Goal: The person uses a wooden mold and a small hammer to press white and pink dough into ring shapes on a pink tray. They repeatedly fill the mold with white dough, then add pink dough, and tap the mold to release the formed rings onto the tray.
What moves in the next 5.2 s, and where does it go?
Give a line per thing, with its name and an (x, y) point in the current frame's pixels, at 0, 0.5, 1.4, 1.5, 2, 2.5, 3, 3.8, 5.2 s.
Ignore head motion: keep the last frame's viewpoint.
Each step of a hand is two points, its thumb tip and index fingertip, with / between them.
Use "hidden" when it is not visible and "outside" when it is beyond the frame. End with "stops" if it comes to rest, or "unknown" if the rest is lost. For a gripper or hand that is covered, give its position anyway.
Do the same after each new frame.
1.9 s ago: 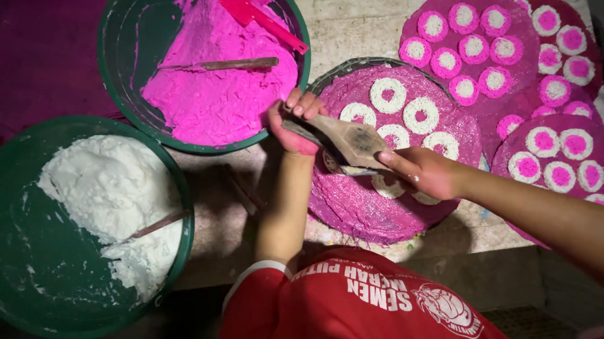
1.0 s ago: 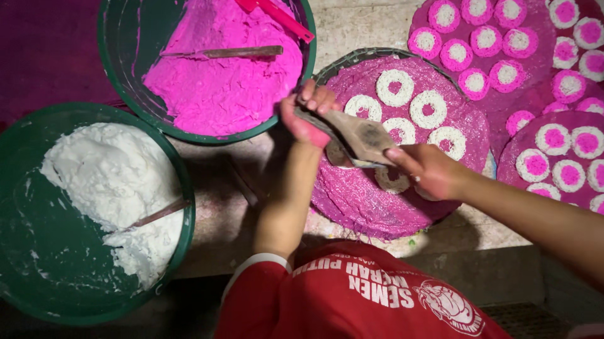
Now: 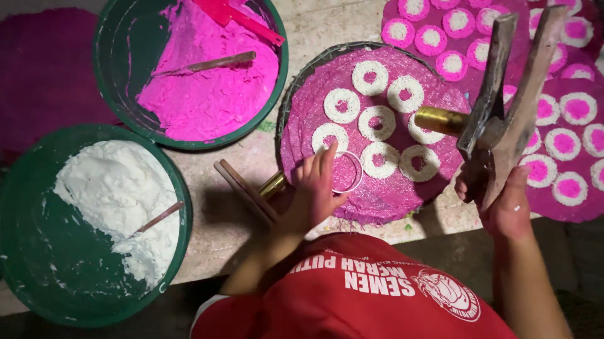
wooden dough press with brass nozzle: (493, 127) (499, 150) (465, 133) (460, 131) (347, 123) (328, 124) (318, 119) (337, 106) (391, 25)
thin white guide ring: (343, 171) (314, 149) (314, 149) (314, 149) (314, 149) (314, 149) (314, 149) (316, 146) (261, 191)
left hand: (350, 196)/(331, 142) (312, 189)/(283, 164) (320, 171)/(285, 132) (321, 171)/(286, 133) (269, 92)/(284, 100) (251, 101)/(262, 112) (242, 94)/(252, 107) (302, 119)/(307, 114) (273, 216)/(245, 176)
right hand: (533, 168)/(470, 158) (541, 191)/(472, 181) (506, 179)/(449, 171) (499, 174)/(440, 182) (371, 126)/(375, 160) (343, 124)/(367, 148) (333, 125)/(348, 137) (362, 109)/(374, 131) (403, 71)/(414, 77)

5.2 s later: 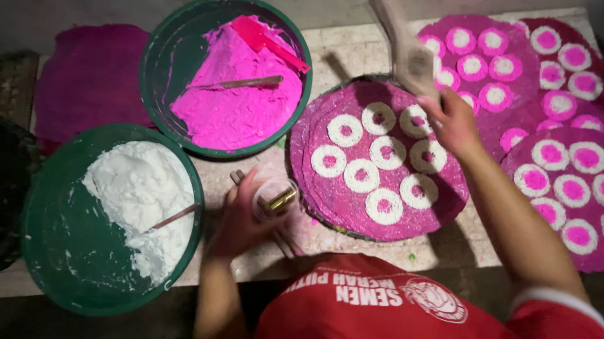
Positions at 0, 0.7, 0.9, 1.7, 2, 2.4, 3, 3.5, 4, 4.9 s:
wooden dough press with brass nozzle: (413, 61) (341, 58) (341, 55) (335, 59) stops
pink-stained wooden dough press: (267, 209) (267, 209) (243, 218) outside hidden hidden outside (0, 125) (61, 92) (28, 208)
thin white guide ring: (275, 198) (237, 245) (230, 248) stops
wooden spatula for pink dough: (240, 83) (240, 83) (240, 83) (240, 83) (240, 83) (240, 83) (240, 83) (244, 70) (252, 80) (271, 103)
left hand: (283, 220)/(262, 179) (266, 249)/(272, 222) (273, 245)/(284, 232) (320, 288)/(308, 235) (299, 302)/(308, 298) (152, 263)/(169, 245) (114, 235)/(125, 222) (105, 128)/(107, 122) (135, 101)/(137, 97) (138, 173)/(115, 148)
right hand: (420, 100)/(431, 107) (359, 75)/(364, 55) (368, 58)/(369, 35) (344, 285)/(347, 247) outside/(348, 330) outside (150, 99)/(137, 62) (211, 78)/(213, 76) (212, 98)/(214, 95) (230, 127)/(208, 117)

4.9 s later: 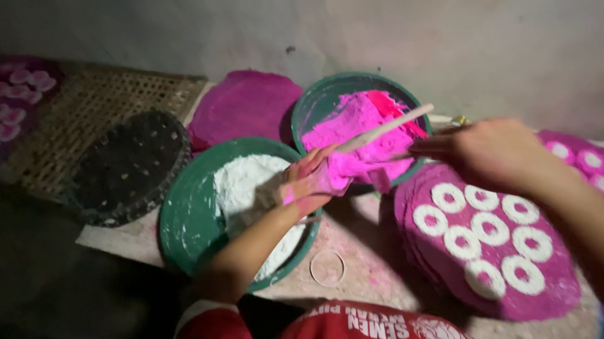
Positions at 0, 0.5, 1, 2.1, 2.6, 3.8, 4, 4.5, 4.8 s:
pink-stained wooden dough press: (335, 169) (338, 202) (347, 193) (342, 191) (313, 162) (384, 190) (451, 248) (500, 316) (543, 261)
wooden spatula for pink dough: (401, 157) (392, 199) (402, 189) (391, 197) (357, 217) (378, 161) (382, 153) stops
left hand: (342, 174)/(337, 151) (348, 204)/(346, 179) (354, 211)/(340, 170) (341, 184)/(334, 159) (323, 169)/(303, 138) (368, 223)/(379, 223) (427, 277)/(441, 248) outside/(520, 306) (527, 285)/(548, 228)
right hand: (453, 162)/(425, 149) (449, 230)/(411, 203) (505, 230)/(451, 193) (422, 225)/(422, 221) (390, 237)/(374, 212) (464, 161)/(434, 117) (565, 194)/(482, 145) (529, 338)/(532, 299) outside/(527, 286)

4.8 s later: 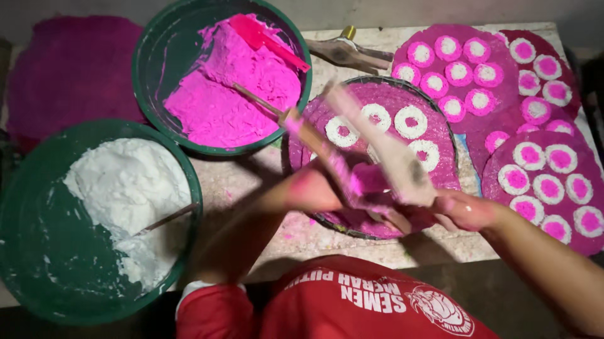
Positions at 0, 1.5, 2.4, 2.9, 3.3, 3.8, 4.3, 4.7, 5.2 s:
pink-stained wooden dough press: (387, 179) (353, 121) (391, 131) (389, 137) (426, 159) (420, 180) (448, 165) (459, 160) (472, 148)
left hand: (366, 213)/(385, 146) (274, 76)/(289, 69) (319, 86)/(333, 76) (326, 87)/(337, 83) (358, 106)/(369, 101) (358, 125)/(369, 126) (370, 97)/(403, 90) (394, 110)/(405, 117) (406, 87)/(422, 91)
right hand: (434, 195)/(388, 200) (382, 135)/(388, 161) (423, 144)/(418, 178) (412, 153)/(414, 176) (459, 173)/(443, 205) (445, 193)/(447, 226) (491, 181)/(459, 208) (489, 175)/(486, 193) (500, 157)/(486, 191)

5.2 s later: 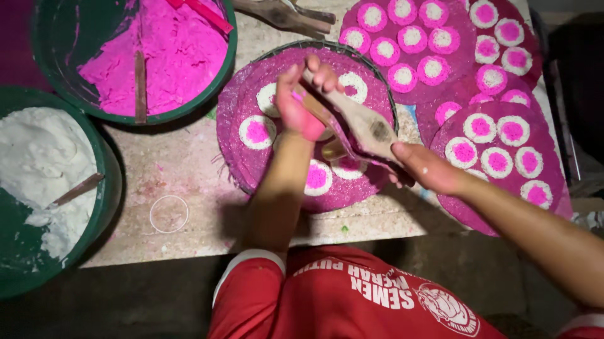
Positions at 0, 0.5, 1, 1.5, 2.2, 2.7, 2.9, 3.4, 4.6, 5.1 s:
pink-stained wooden dough press: (366, 133) (336, 98) (314, 96) (349, 95) (375, 92) (375, 54) (368, 54) (343, 36) (341, 29) (373, 64)
left hand: (293, 65)/(310, 71) (260, 41)/(272, 45) (250, 44)/(264, 54) (281, 39)/(291, 45) (310, 45)/(320, 54) (311, 0)/(322, 11) (305, 6)/(318, 16) outside (294, 44)/(295, 44) (315, 99)/(310, 42)
right hand: (395, 143)/(390, 177) (366, 108)/(372, 143) (336, 107)/(340, 128) (379, 105)/(383, 143) (400, 101)/(408, 119) (401, 58)/(403, 79) (393, 58)/(397, 82) (371, 46)/(373, 73) (365, 40)/(367, 69) (403, 89)/(366, 131)

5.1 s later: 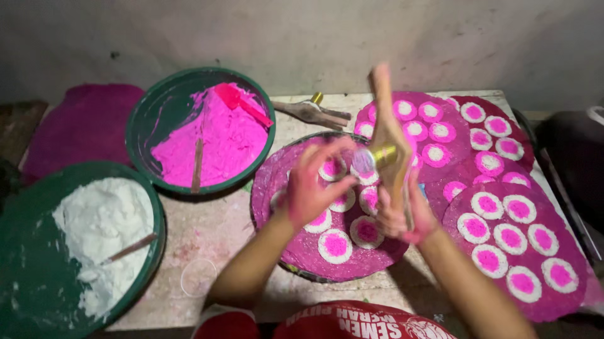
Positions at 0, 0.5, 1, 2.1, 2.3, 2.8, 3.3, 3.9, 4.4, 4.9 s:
pink-stained wooden dough press: (392, 151) (396, 271) outside (215, 311) (200, 312) (172, 296) (98, 254) (78, 260) (83, 254) (31, 253)
wooden spatula for pink dough: (199, 158) (199, 158) (199, 158) (199, 158) (199, 158) (199, 158) (199, 153) (212, 133) (199, 156) (211, 171)
left hand: (348, 180)/(345, 140) (362, 312)/(370, 279) outside outside outside outside/(158, 334) (122, 276)/(122, 267) (109, 269)/(111, 261) (112, 263)/(113, 259) (54, 258)/(40, 252)
right hand: (419, 169)/(391, 204) (430, 309)/(409, 296) outside outside outside (188, 320)/outside (185, 168)/(191, 164) (200, 136)/(198, 134) (176, 168)/(178, 160) (180, 185)/(164, 177)

